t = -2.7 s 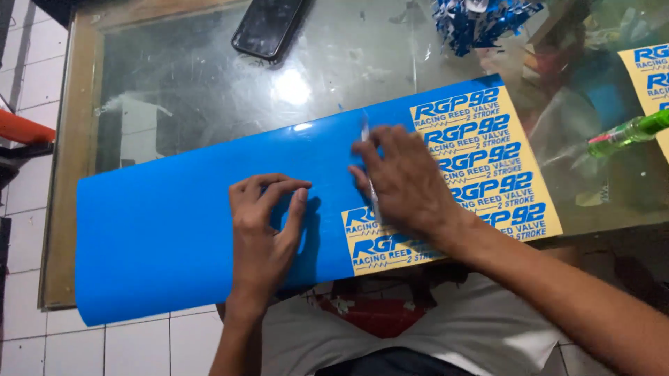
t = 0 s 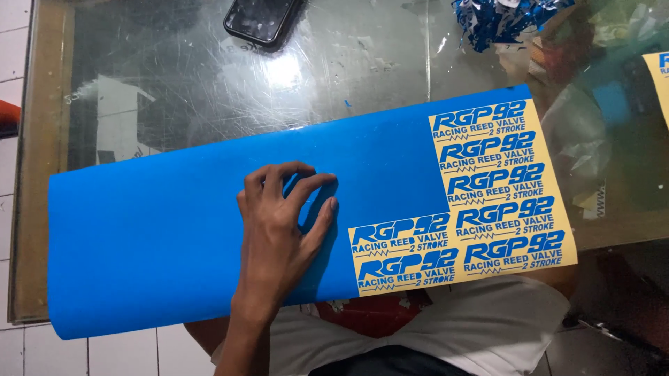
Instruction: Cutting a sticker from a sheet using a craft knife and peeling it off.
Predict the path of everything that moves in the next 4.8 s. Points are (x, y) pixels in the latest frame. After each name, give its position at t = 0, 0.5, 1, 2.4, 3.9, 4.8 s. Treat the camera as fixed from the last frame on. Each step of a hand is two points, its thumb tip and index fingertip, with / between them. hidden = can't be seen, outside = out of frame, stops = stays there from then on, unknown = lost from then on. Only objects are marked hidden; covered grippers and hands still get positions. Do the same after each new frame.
silver craft knife: hidden hidden hidden (398, 247) (375, 221) (417, 269)

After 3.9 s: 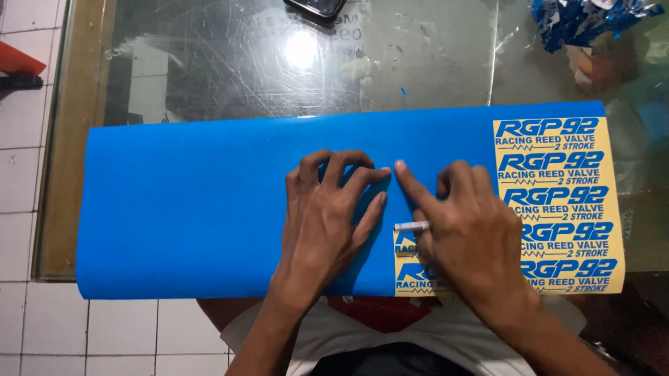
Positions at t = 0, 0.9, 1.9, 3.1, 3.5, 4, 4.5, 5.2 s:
silver craft knife: (416, 226) (454, 280) (484, 277) (426, 219) (476, 263) (396, 244) (422, 281) (426, 294)
right hand: (420, 214)/(399, 165) (448, 260)/(440, 200) (479, 266)/(468, 204) (429, 211)/(413, 157) (478, 255)/(472, 187) (404, 229)/(391, 176) (426, 262)/(415, 200) (434, 271)/(424, 211)

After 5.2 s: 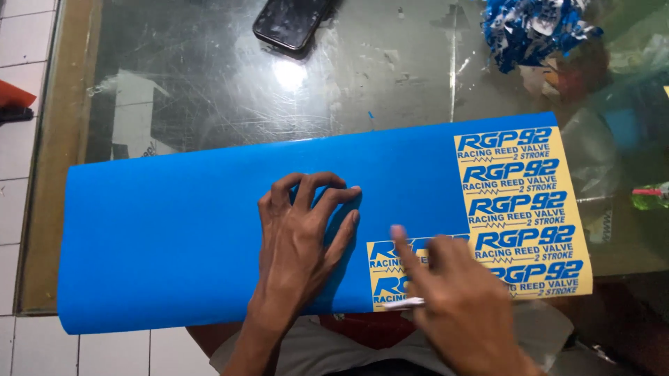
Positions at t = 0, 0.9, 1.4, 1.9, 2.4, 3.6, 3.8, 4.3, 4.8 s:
silver craft knife: (406, 304) (462, 218) (379, 258) (446, 288) (463, 247) (480, 303) (466, 256) (475, 297) (386, 277)
right hand: (413, 280)/(398, 222) (468, 209)/(453, 163) (393, 245)/(369, 195) (443, 276)/(435, 213) (462, 239)/(449, 185) (485, 284)/(464, 226) (475, 243)/(455, 190) (482, 276)/(465, 218) (398, 258)/(373, 208)

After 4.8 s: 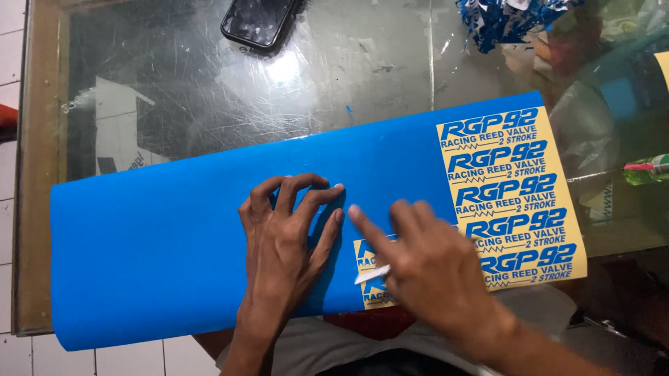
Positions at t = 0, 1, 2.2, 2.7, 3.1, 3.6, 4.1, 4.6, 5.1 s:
silver craft knife: (375, 274) (591, 266) (541, 215) (545, 220) (542, 219) (534, 215) (531, 220) (543, 232) (544, 234)
small strip of blue vinyl: hidden hidden hidden (450, 202) (446, 206) (439, 209) (437, 211) (435, 212) (432, 214)
left hand: (340, 213)/(339, 190) (357, 202)/(352, 176) (434, 198)/(440, 163) (445, 196)/(447, 182) (435, 205)/(441, 186) (428, 207)/(434, 188) (426, 206)/(430, 191) (425, 217)/(427, 198) (425, 223)/(425, 202)
right hand: (388, 253)/(357, 205) (607, 230)/(527, 212) (476, 189)/(471, 199) (476, 194)/(470, 206) (477, 193)/(478, 198) (470, 191)/(469, 197) (466, 204)/(463, 215) (472, 212)/(476, 221) (474, 211)/(478, 224)

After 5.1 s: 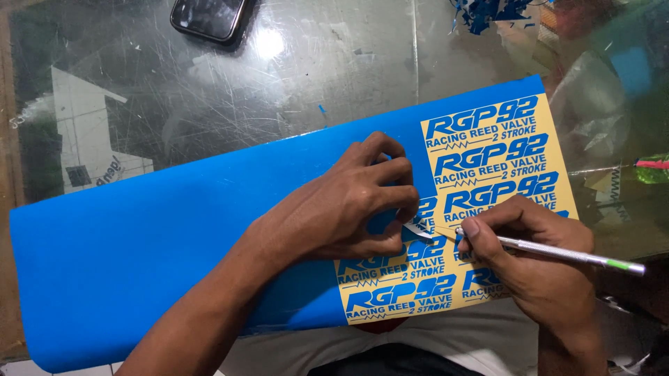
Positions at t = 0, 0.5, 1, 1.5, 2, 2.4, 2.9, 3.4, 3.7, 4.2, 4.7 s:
silver craft knife: (546, 251) (541, 255) (536, 257) (532, 256) (531, 252) (524, 256) (525, 262) (518, 260) (517, 262) (508, 253) (508, 253)
small strip of blue vinyl: (419, 231) (423, 234) (421, 236) (415, 233) (409, 230) (406, 235) (400, 232) (387, 227) (385, 230) (387, 240) (387, 243)
left hand: (412, 241)/(411, 217) (422, 232)/(417, 209) (417, 232)/(419, 206) (411, 231)/(415, 208) (407, 225)/(411, 207) (398, 235)/(405, 213) (391, 232)/(396, 219) (382, 228)/(389, 211) (375, 229)/(384, 214) (379, 242)/(384, 226) (380, 246)/(385, 226)
right hand: (467, 223)/(472, 236) (462, 232)/(468, 240) (459, 235)/(464, 240) (458, 234)/(465, 240) (461, 229)/(463, 227) (459, 239)/(458, 227) (457, 245)/(457, 239) (455, 248)/(454, 237) (454, 248)/(454, 233) (449, 244)/(446, 227) (450, 242)/(446, 227)

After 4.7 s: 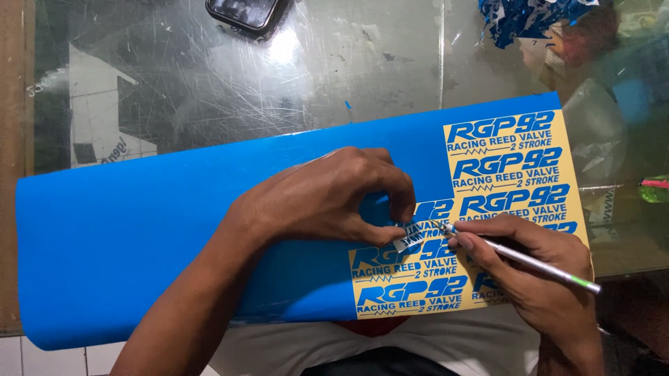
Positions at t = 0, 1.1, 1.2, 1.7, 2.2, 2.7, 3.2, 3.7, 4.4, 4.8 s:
silver craft knife: (521, 257) (524, 267) (522, 266) (521, 267) (517, 268) (516, 268) (511, 270) (508, 270) stops
small strip of blue vinyl: (407, 238) (408, 243) (411, 235) (411, 227) (412, 233) (410, 232) (403, 220) (401, 220) (405, 225) (399, 223)
left hand: (400, 241)/(405, 222) (407, 239)/(412, 236) (414, 236)/(406, 236) (413, 243)/(410, 225) (409, 251)/(405, 233) (410, 250)/(407, 227) (418, 268)/(404, 228) (398, 239)/(405, 219) (401, 227)/(406, 218) (393, 225)/(402, 213)
right hand: (464, 244)/(460, 229) (463, 253)/(462, 246) (462, 255)/(461, 247) (462, 257)/(461, 247) (459, 258)/(458, 245) (458, 258)/(457, 245) (457, 264)/(450, 247) stops

